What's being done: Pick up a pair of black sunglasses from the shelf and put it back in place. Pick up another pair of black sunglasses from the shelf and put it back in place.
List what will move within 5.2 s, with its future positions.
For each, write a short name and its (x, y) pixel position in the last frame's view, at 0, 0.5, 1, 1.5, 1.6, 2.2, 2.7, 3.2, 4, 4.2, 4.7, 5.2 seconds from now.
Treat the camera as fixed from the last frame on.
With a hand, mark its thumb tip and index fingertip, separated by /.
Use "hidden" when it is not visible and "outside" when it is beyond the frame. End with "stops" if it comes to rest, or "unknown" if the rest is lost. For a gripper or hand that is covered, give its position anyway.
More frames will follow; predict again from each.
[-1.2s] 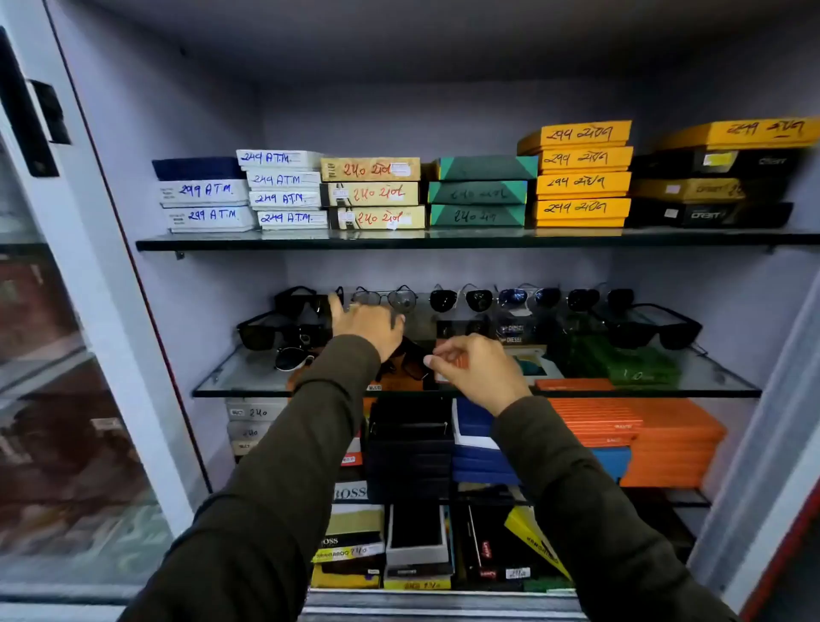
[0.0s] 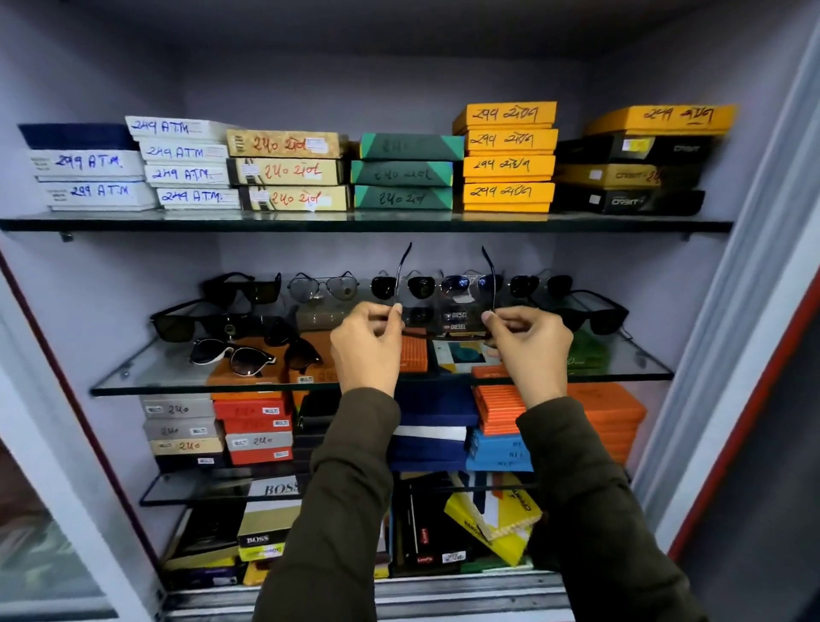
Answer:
black sunglasses: (442, 315) (481, 317) (488, 318) (486, 321) (492, 315) stops
black sunglasses: (297, 353) (297, 353) (297, 353) (297, 353) (297, 353) (285, 343) (322, 315) (365, 316) (386, 317) (390, 314) (391, 319) (377, 321)
left hand: (396, 305)/(391, 315) (443, 321)/(436, 312) (453, 317)/(450, 316) (423, 311)/(413, 298) (388, 309)/(380, 302) (292, 317)/(263, 315) (320, 309)/(311, 307) (338, 309)/(333, 308) (352, 310)/(351, 310) (359, 310)/(358, 309) (362, 312)/(354, 304) (249, 307)/(246, 308)
right hand: (491, 314)/(494, 316) (526, 311)/(524, 306) (532, 310)/(529, 305) (487, 315)/(487, 322) (453, 326)/(455, 337) (307, 350)/(320, 350) (371, 324)/(373, 320) (417, 303)/(420, 307) (433, 319)/(435, 309) (438, 317)/(438, 308) (438, 316)/(439, 305) (330, 338)/(329, 344)

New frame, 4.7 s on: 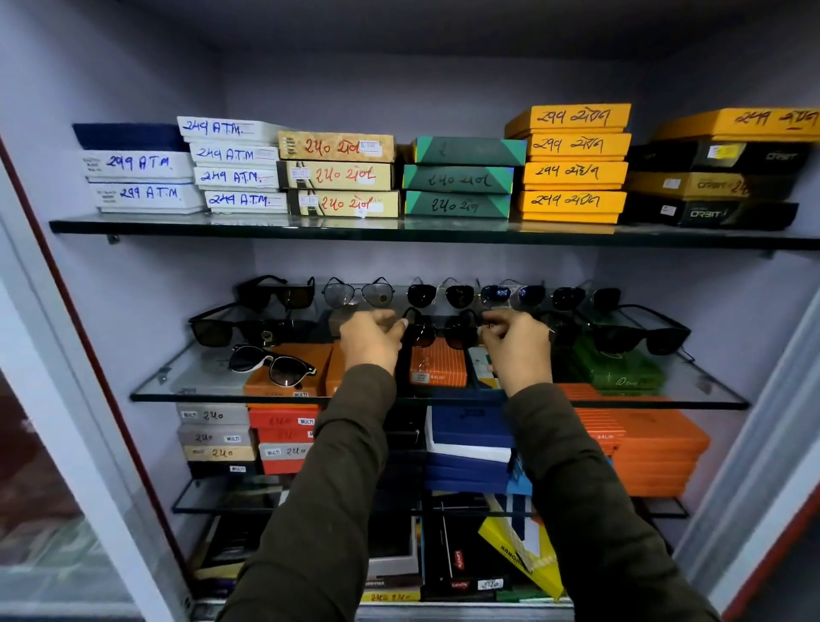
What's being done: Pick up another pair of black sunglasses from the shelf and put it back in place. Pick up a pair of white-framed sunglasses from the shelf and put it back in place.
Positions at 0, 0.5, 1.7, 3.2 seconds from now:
white-framed sunglasses: (272, 365) (272, 365) (322, 350) (339, 332)
left hand: (403, 323)/(394, 314) (291, 316)/(286, 317) (283, 344)/(276, 325) (299, 309)/(295, 301)
right hand: (482, 330)/(483, 318) (372, 351)/(371, 358) (371, 327)/(376, 351) (402, 311)/(408, 318)

